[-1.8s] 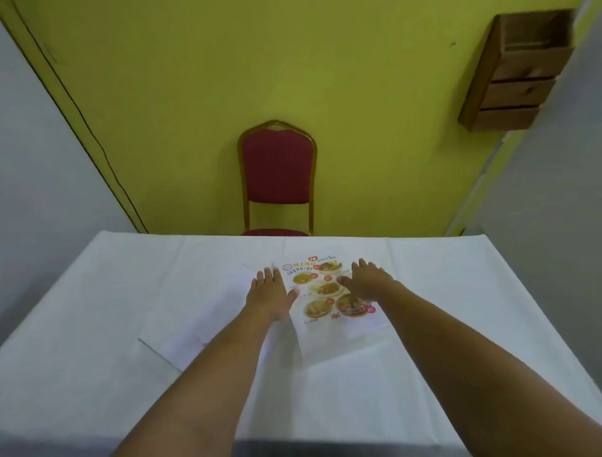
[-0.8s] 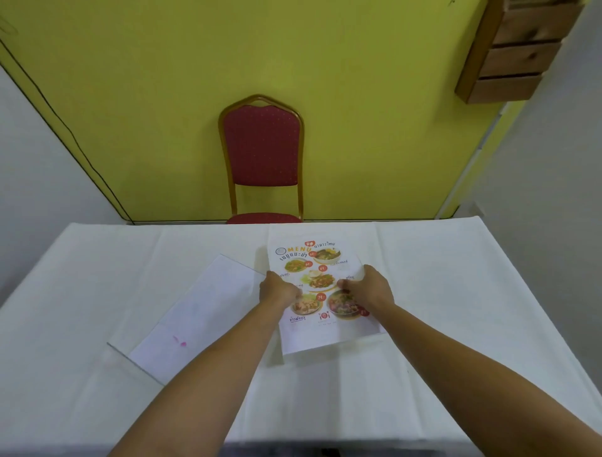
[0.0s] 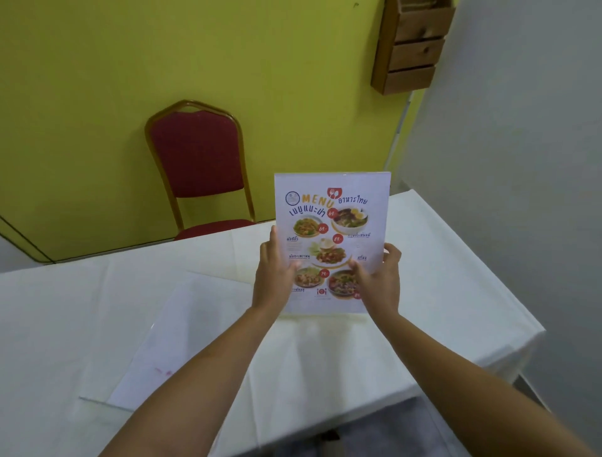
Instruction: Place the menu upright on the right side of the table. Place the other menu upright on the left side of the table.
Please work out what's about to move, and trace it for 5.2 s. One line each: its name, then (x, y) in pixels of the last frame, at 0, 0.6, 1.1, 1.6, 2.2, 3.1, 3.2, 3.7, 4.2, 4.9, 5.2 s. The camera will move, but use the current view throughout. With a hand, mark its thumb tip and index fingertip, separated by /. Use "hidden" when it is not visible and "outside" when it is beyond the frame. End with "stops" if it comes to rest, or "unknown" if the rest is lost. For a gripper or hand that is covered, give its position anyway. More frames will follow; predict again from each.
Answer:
Thai food menu in clear stand: (331, 253) (330, 273) (332, 276) (321, 273) stops
Chinese food menu in clear stand: (183, 339) (183, 339) (183, 339) (183, 339) (183, 339) (176, 340) (169, 322) (168, 283) (98, 294) outside (17, 370)
left hand: (304, 260)/(273, 225) (291, 275)/(271, 240) (291, 286)/(267, 244) (274, 318)/(255, 281) (190, 336)/(146, 312) (142, 313)/(133, 316) (134, 299)/(123, 299) (163, 266)/(153, 261) (86, 228)/(23, 203) outside outside
right hand: (352, 260)/(379, 247) (352, 285)/(382, 274) (355, 292)/(374, 274) (337, 339)/(372, 311) (205, 371)/(233, 329) (193, 357)/(238, 314) (197, 343)/(229, 297) (215, 306)/(216, 261) (128, 312)/(146, 268) outside (30, 343)/(105, 273)

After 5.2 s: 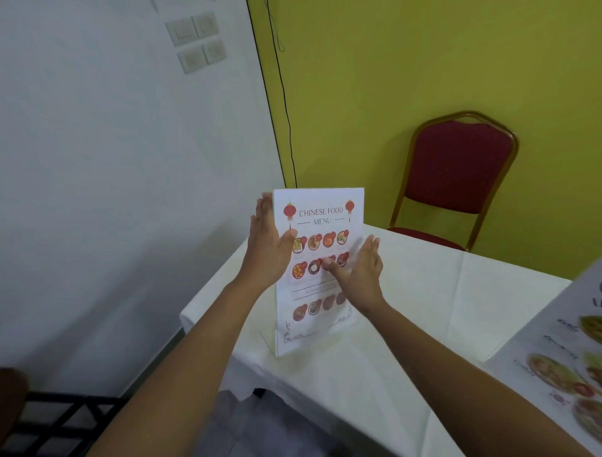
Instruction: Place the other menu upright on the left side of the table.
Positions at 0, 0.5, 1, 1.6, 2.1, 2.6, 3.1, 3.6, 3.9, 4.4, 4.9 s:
Chinese food menu in clear stand: (317, 270) (341, 263) (402, 283) (404, 295) (397, 289) (397, 286) (330, 214) (288, 194) (288, 199) (289, 200) (297, 205)
left hand: (290, 228)/(269, 192) (317, 226)/(295, 198) (374, 244)/(361, 226) (372, 264)/(354, 246) (375, 304)/(323, 276) (377, 305)/(356, 284) (313, 233)/(296, 221) (272, 210)/(259, 205) (272, 216)/(260, 209) (276, 227)/(254, 220) (340, 281)/(320, 263)
right hand: (321, 258)/(370, 237) (346, 255)/(383, 239) (440, 287)/(468, 269) (443, 301)/(464, 286) (417, 320)/(446, 289) (420, 318)/(447, 299) (355, 238)/(372, 225) (314, 216)/(324, 205) (310, 220)/(322, 208) (316, 227)/(334, 210) (380, 297)/(402, 279)

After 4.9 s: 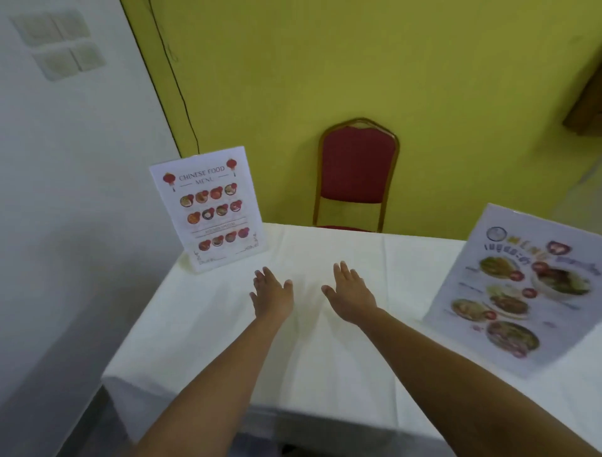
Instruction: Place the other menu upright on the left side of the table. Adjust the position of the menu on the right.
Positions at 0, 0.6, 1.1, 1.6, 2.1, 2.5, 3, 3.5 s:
Thai food menu in clear stand: (513, 296) (513, 296) (513, 296) (511, 284) outside outside outside outside
left hand: (284, 280)/(261, 268) (415, 330)/(388, 301) (463, 303)/(420, 264) (471, 289)/(450, 266) (547, 253)/(525, 238) (576, 239)/(555, 230) (571, 236)/(551, 226) (560, 242)/(546, 228)
right hand: (325, 284)/(338, 263) (466, 361)/(487, 341) (521, 344)/(569, 336) (526, 312)/(553, 311) outside outside outside outside

